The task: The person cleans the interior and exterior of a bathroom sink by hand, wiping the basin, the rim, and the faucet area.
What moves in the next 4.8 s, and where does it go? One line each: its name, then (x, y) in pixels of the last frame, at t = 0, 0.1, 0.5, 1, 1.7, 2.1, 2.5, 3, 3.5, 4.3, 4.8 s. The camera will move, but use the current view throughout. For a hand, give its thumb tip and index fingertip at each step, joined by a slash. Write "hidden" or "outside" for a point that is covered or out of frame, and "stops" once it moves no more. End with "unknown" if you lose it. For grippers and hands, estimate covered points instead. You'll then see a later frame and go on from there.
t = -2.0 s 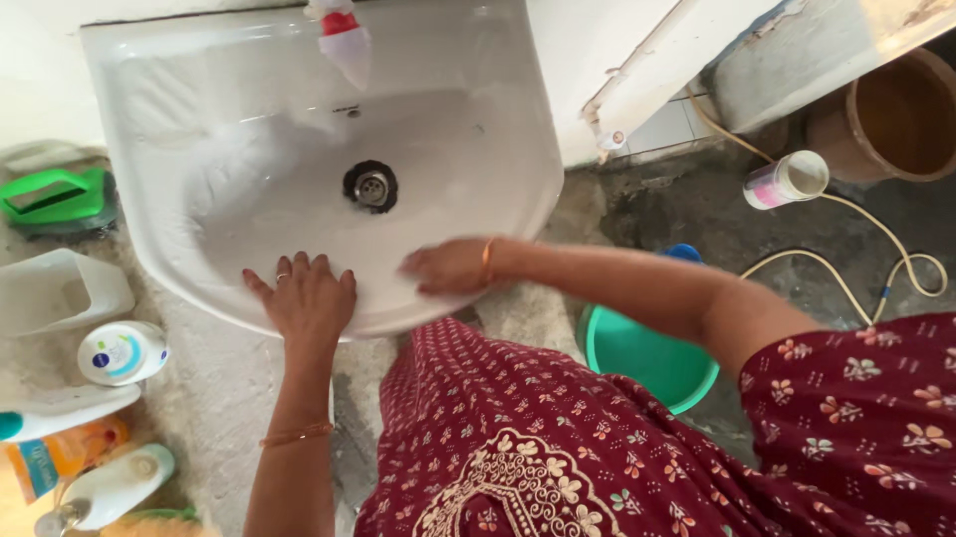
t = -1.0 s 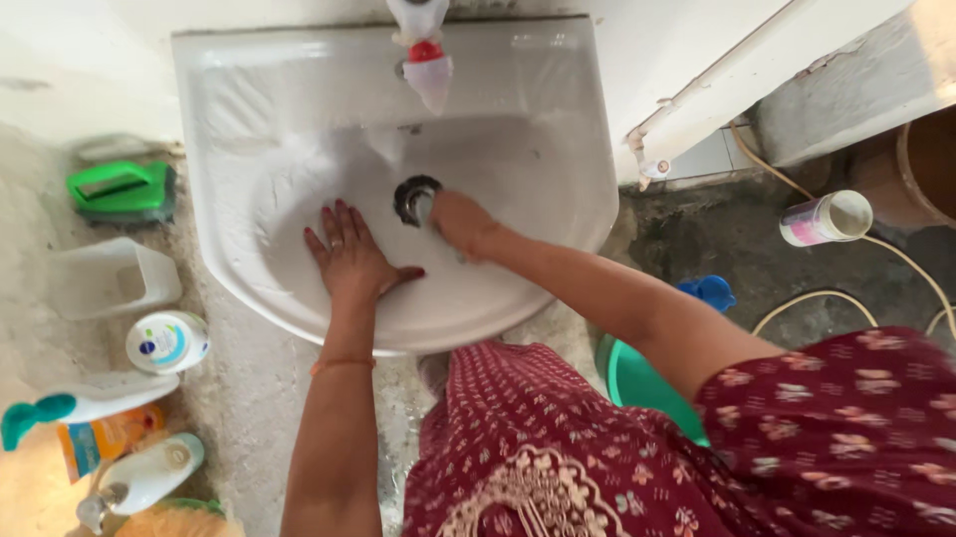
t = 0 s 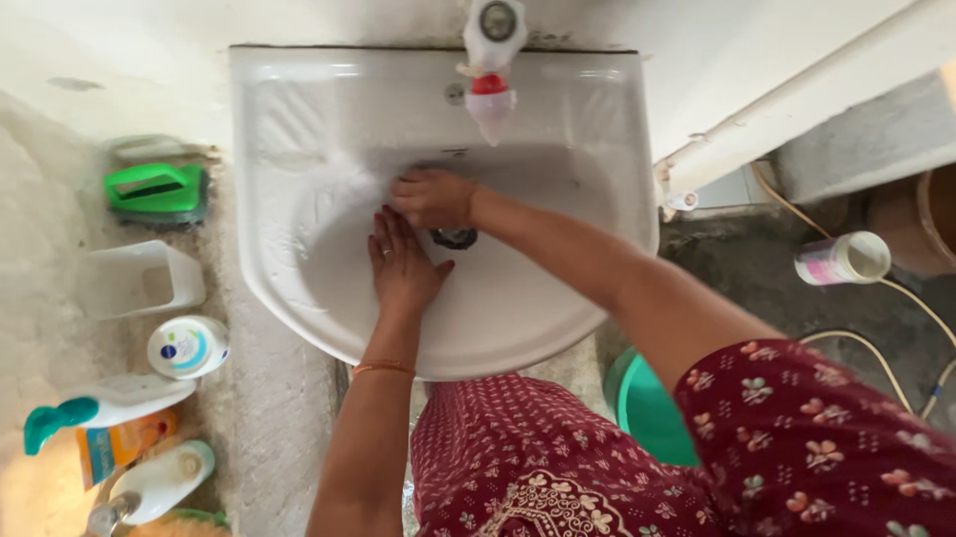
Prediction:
small grey-green scrub pad: (418, 173) (418, 162) (526, 149) (549, 158) (503, 217) (481, 246) (472, 240) (479, 249) (469, 299) (407, 321) (365, 288)
left hand: (452, 264)/(395, 211) (450, 260)/(388, 212) (452, 262)/(390, 209) (453, 263)/(392, 208) (458, 276)/(401, 211) (461, 291)/(410, 206) (456, 289)/(414, 207) (456, 304)/(416, 257) (429, 301)/(401, 314) (399, 318)/(345, 281) (408, 313)/(333, 278)
right hand: (420, 214)/(419, 207) (419, 211)/(415, 203) (497, 194)/(497, 191) (525, 190)/(519, 187) (517, 245)/(510, 242) (492, 247)/(472, 246) (494, 242)/(466, 236) (498, 258)/(471, 248) (500, 302)/(458, 295) (418, 320)/(382, 305) (380, 300)/(342, 271)

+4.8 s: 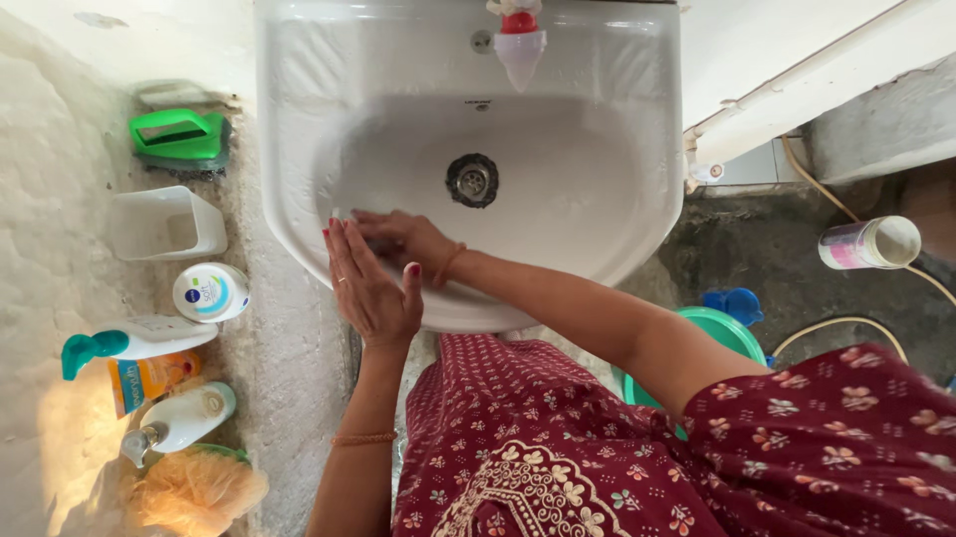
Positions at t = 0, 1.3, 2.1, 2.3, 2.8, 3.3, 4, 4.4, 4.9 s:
small grey-green scrub pad: (376, 240) (362, 202) hidden hidden hidden (400, 170) (386, 181) (424, 273) hidden
right hand: (391, 253)/(355, 221) (364, 216)/(360, 192) (403, 311)/(365, 265) (376, 295)/(341, 239) (419, 276)/(405, 227) (389, 218)/(391, 160) (386, 230)/(381, 175) (415, 285)/(386, 264) (412, 250)/(402, 204)

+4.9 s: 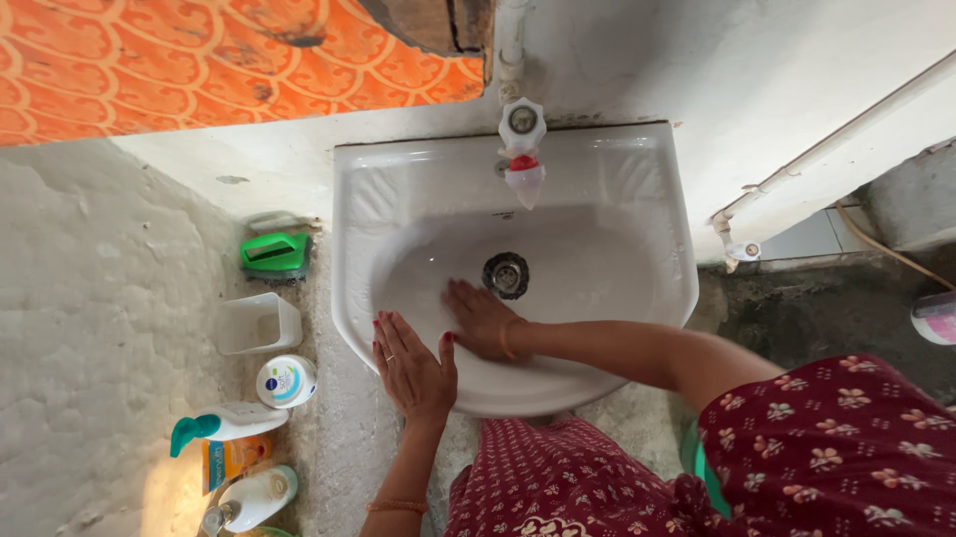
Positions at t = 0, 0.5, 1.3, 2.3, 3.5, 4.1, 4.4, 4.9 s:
right hand: (455, 335)/(446, 294) (418, 324)/(412, 279) (445, 326)/(446, 279) (408, 315)/(395, 274) (424, 311)/(431, 266) (417, 336)/(398, 309) (445, 375)/(423, 340) (443, 327)/(439, 283)

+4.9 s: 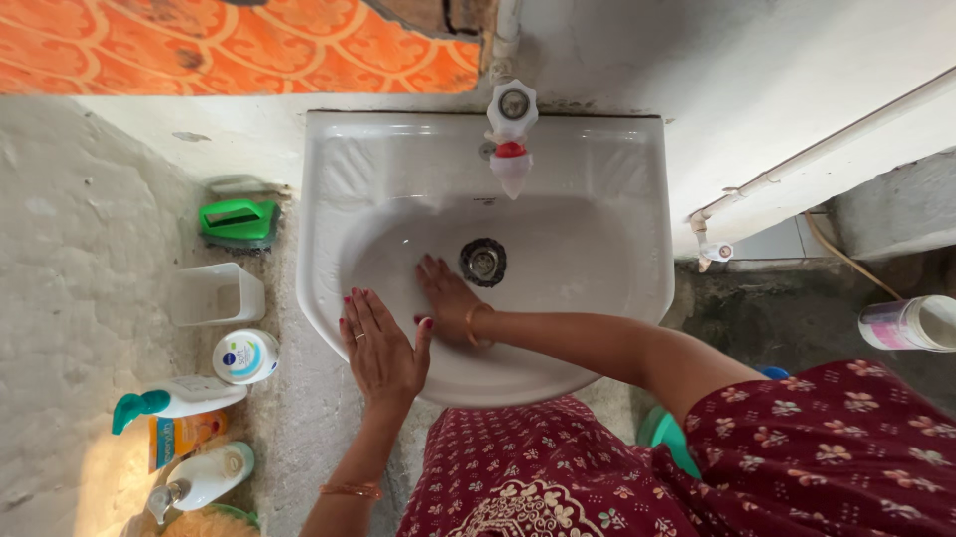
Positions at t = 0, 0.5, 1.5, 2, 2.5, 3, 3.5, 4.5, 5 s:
small grey-green scrub pad: hidden (406, 260) (498, 329) (496, 329) (494, 329) (481, 272) (549, 224) hidden hidden
left hand: (427, 319)/(364, 291) (428, 317)/(366, 290) (489, 349)/(457, 304) (505, 349)/(455, 305) (484, 328)/(432, 275) (500, 328)/(441, 265) (498, 315)/(438, 260) (490, 287)/(449, 244) (436, 191)/(378, 160)
right hand: (415, 316)/(412, 270) (409, 303)/(402, 258) (489, 362)/(489, 322) (584, 281)/(570, 233) (505, 329)/(489, 322) (499, 293)/(491, 281) (539, 260)/(541, 257) (459, 223)/(447, 218) (572, 165)/(584, 135)

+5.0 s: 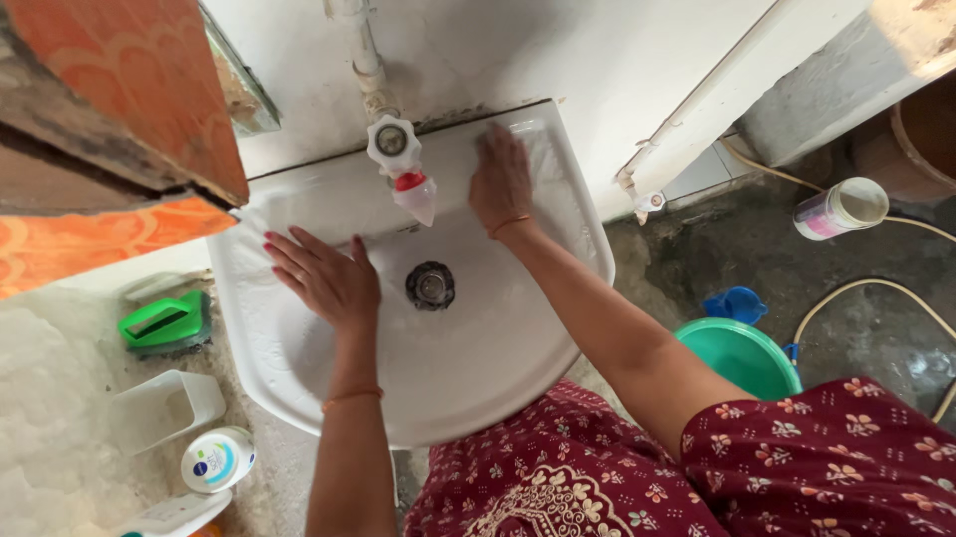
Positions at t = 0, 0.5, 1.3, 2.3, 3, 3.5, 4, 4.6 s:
small grey-green scrub pad: hidden hidden hidden hidden (504, 152) hidden hidden (521, 145)
left hand: (358, 237)/(288, 229) (336, 232)/(287, 209) (335, 222)/(281, 199) (333, 223)/(280, 203) (378, 222)/(277, 203) (375, 225)/(280, 201) (362, 219)/(282, 197) (338, 222)/(278, 198)
right hand: (481, 168)/(482, 135) (336, 227)/(333, 182) (504, 164)/(498, 136) (502, 174)/(482, 165) (489, 164)/(483, 143) (389, 197)/(390, 175) (451, 184)/(470, 147) (510, 166)/(508, 138)

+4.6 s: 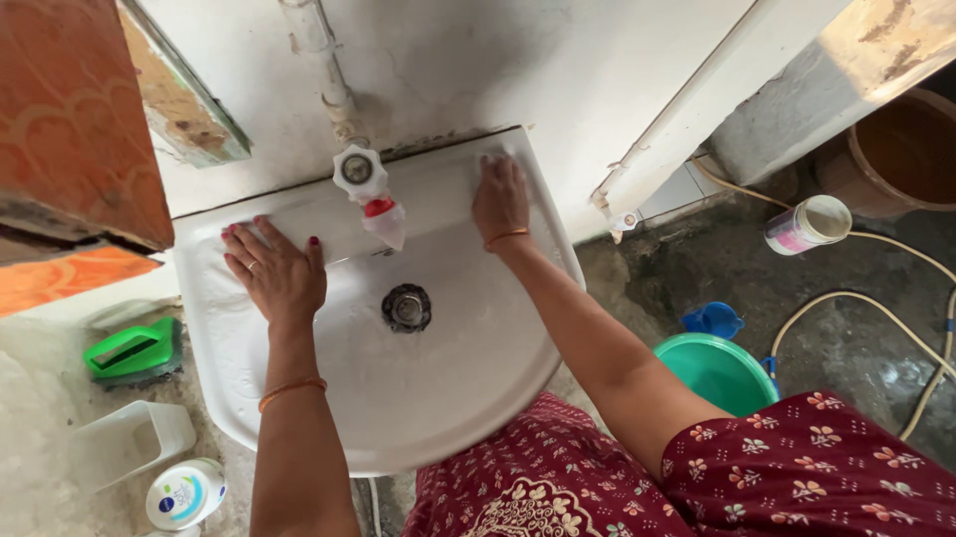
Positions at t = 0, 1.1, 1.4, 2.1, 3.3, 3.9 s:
right hand: (484, 185)/(481, 158) (467, 191)/(471, 162) (356, 222)/(369, 199) (396, 209)/(402, 182) (466, 196)/(466, 163) (474, 192)/(474, 161)

